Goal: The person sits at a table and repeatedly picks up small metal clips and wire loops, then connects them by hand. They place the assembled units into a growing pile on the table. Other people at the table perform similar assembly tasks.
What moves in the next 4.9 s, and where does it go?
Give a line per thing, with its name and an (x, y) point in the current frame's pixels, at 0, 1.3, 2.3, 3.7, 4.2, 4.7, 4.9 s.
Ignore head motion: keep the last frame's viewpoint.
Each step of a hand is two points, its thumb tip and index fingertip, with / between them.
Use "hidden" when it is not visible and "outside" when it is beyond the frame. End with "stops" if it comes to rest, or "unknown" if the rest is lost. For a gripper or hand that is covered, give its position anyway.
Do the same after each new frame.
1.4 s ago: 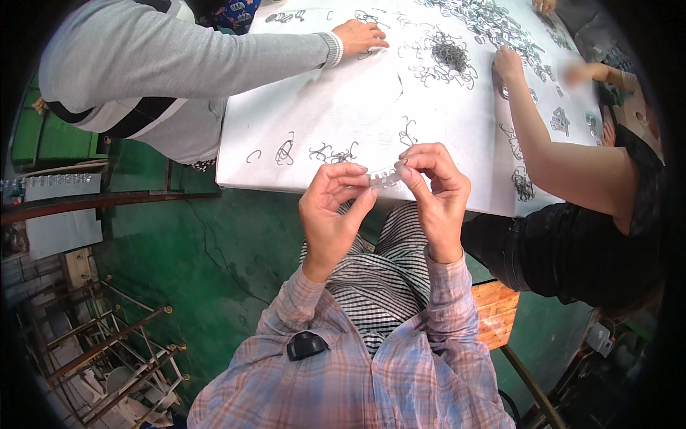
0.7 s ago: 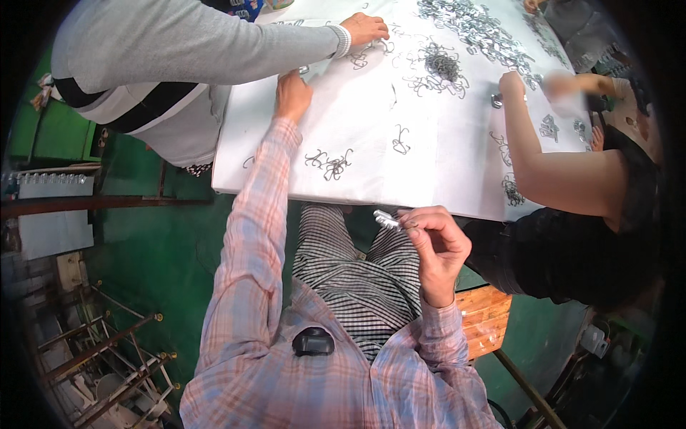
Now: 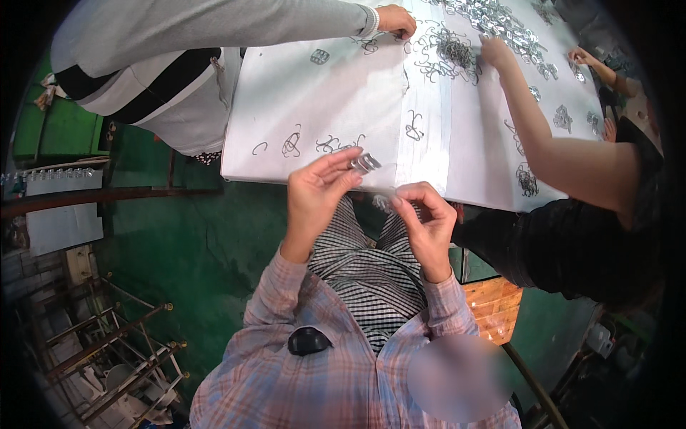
short chain of metal buckle, strip and hooks: (382, 203) (390, 222) (379, 216) (393, 209) (398, 219) (392, 229) (391, 235)
silver slotted buckle: (366, 163) (381, 201) (391, 235) (393, 206) (402, 214) (404, 226) (399, 229)
single wire hook: hidden hidden (437, 91) (404, 200) hidden hidden hidden
left hand: (358, 171)/(355, 149) (374, 209)/(374, 187) (375, 241)/(382, 235) (388, 216)/(388, 199) (373, 214)/(377, 194) (310, 168)/(313, 156) (250, 137)/(248, 125)
right hand: (395, 200)/(397, 198) (398, 214)/(397, 210) (443, 96)/(443, 93) (406, 205)/(409, 199) (414, 218)/(416, 217) (410, 234)/(415, 233) (403, 239)/(407, 237)

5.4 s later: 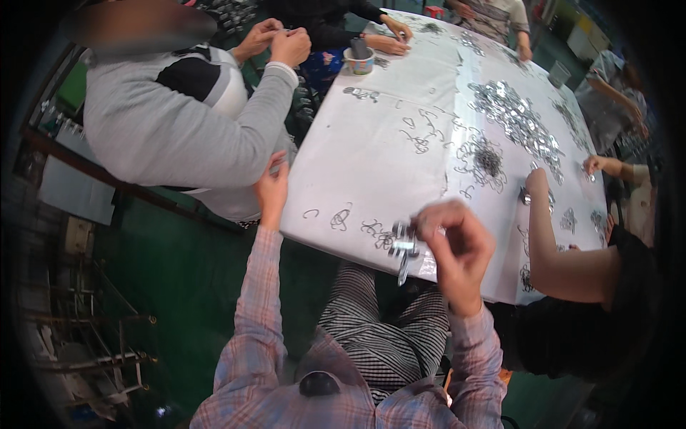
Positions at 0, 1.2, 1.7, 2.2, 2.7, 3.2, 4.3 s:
short chain of metal buckle, strip and hooks: (403, 250) (354, 111) (382, 127) (376, 129) (382, 144) (355, 161) (362, 124)
silver slotted buckle: (404, 230) (390, 60) (395, 97) (388, 104) (388, 115) (358, 134) (355, 94)
single wire hook: hidden hidden (393, 67) (388, 78) (388, 91) (355, 113) hidden
long chain of silver buckles: hidden hidden (327, 59) (354, 42) (352, 62) (352, 71) (350, 55)
left hand: (287, 165)/(286, 154) (315, 177)/(319, 168) (339, 88)/(320, 70) (371, 60)/(339, 42) (353, 97)/(356, 86) (336, 115)/(348, 112) (319, 190)/(323, 176)
right hand: (421, 231)/(422, 226) (392, 40)/(386, 31) (393, 75)/(394, 76) (392, 84)/(392, 87) (392, 97)/(392, 100) (360, 117)/(363, 121) (478, 188)/(477, 188)

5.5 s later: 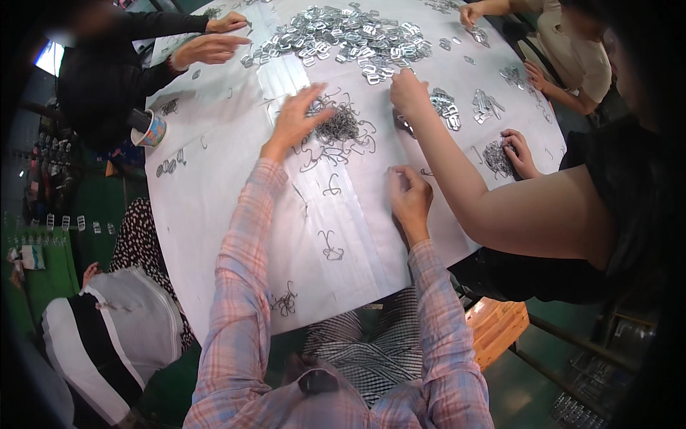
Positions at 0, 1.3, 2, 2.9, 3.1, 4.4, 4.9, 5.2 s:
tangled bunch of wire hooks: (339, 123) (297, 152) (276, 149) (296, 169) (298, 166) (301, 164) (307, 165) (315, 168)
left hand: (331, 112)/(325, 90) (309, 158)/(292, 154) (268, 130)/(272, 130) (342, 206)/(295, 182) (326, 178)/(277, 163) (305, 161)/(293, 150) (301, 163)/(297, 153) (305, 164)/(301, 153)
right hand: (393, 171)/(394, 173) (388, 166)/(391, 166) (386, 165)/(388, 165) (373, 169)/(376, 158) (350, 157)/(357, 130) (321, 165)/(314, 152) (323, 150)/(334, 119) (327, 124)/(351, 84)

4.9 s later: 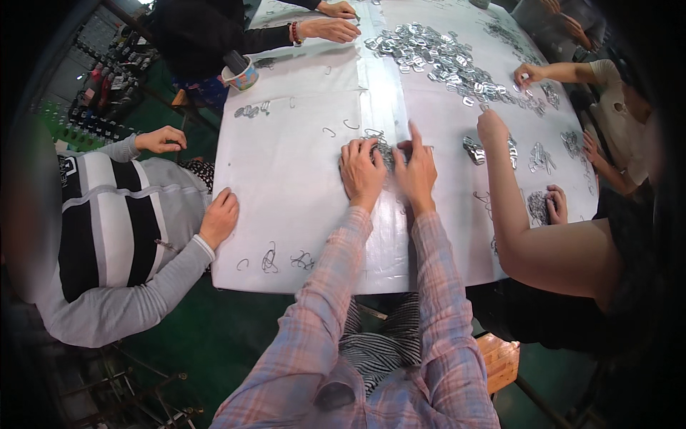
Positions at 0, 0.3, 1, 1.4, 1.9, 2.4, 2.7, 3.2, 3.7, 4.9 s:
handful of silver buckles: hidden hidden hidden hidden hidden hidden hidden hidden (444, 60) (417, 54)
left hand: (376, 153)/(375, 143) (379, 155)/(378, 145) (382, 156)/(379, 147) (385, 156)/(379, 149) (377, 152)/(374, 139) (395, 45)/(380, 36) (386, 37)/(384, 36) (446, 33)/(444, 35) (447, 60)/(445, 57) (410, 54)/(417, 54)
right hand: (399, 149)/(415, 126) (407, 129)/(437, 102) (405, 135)/(407, 129) (406, 134)/(406, 130) (411, 135)/(408, 130) (408, 144)/(406, 138) (407, 145)/(405, 137) (407, 144)/(406, 135) (407, 144)/(404, 136) (413, 143)/(411, 136)

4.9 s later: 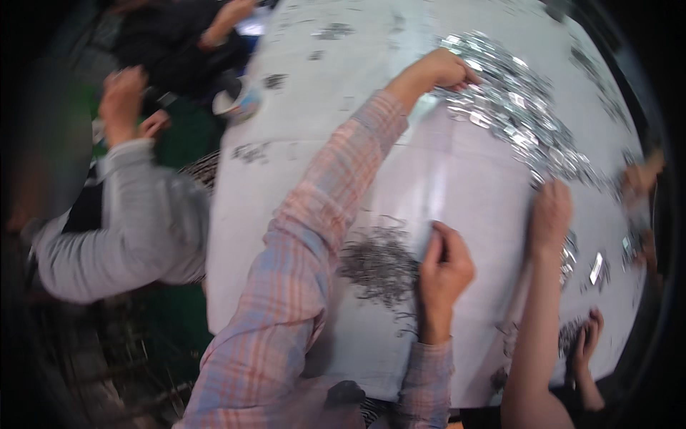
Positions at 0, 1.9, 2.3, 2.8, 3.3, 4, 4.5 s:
handful of silver buckles: (463, 75) (414, 57) (338, 249) (371, 320) (364, 296) (332, 283) (326, 328)
left hand: (453, 75)/(462, 74) (435, 67)/(428, 48) (351, 267)/(346, 242) (367, 329)/(375, 328) (357, 308)/(367, 295) (406, 300)/(404, 294) (286, 328)/(284, 326)
right hand: (436, 235)/(434, 224) (433, 230)/(430, 222) (432, 221)/(437, 207) (441, 322)/(443, 315) (427, 319)/(430, 313) stops

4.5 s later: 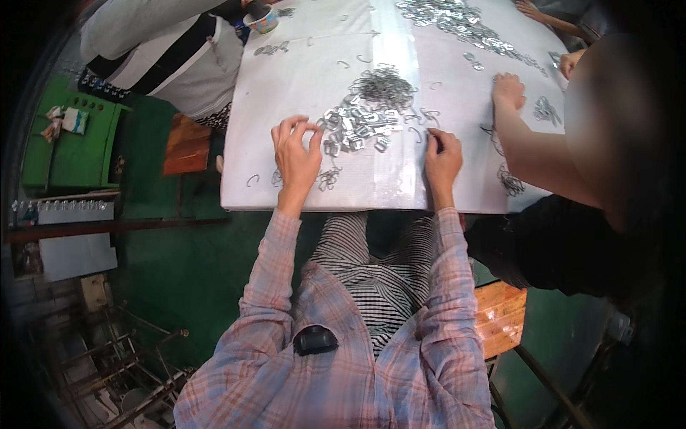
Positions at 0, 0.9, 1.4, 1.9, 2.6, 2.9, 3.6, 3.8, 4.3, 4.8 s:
handful of silver buckles: (356, 124) (364, 131) (359, 134) (326, 128) (336, 140) (336, 140) (336, 140) (336, 140) (340, 139) (324, 131)
left hand: (319, 134)/(318, 131) (368, 155)/(369, 115) (361, 150)/(364, 130) (332, 106)/(331, 100) (422, 27)/(423, 21) (352, 110)/(344, 90) (355, 113)/(353, 103) (333, 97)/(342, 92) (354, 137)/(342, 114) (317, 94)/(322, 95)
right hand: (433, 137)/(430, 131) (376, 149)/(380, 121) (382, 134)/(378, 128) (400, 133)/(397, 126) (399, 134)/(397, 127) (394, 131)/(393, 123) (397, 117)/(395, 112) (416, 128)/(407, 125) (378, 144)/(391, 130) (376, 145)/(390, 145)

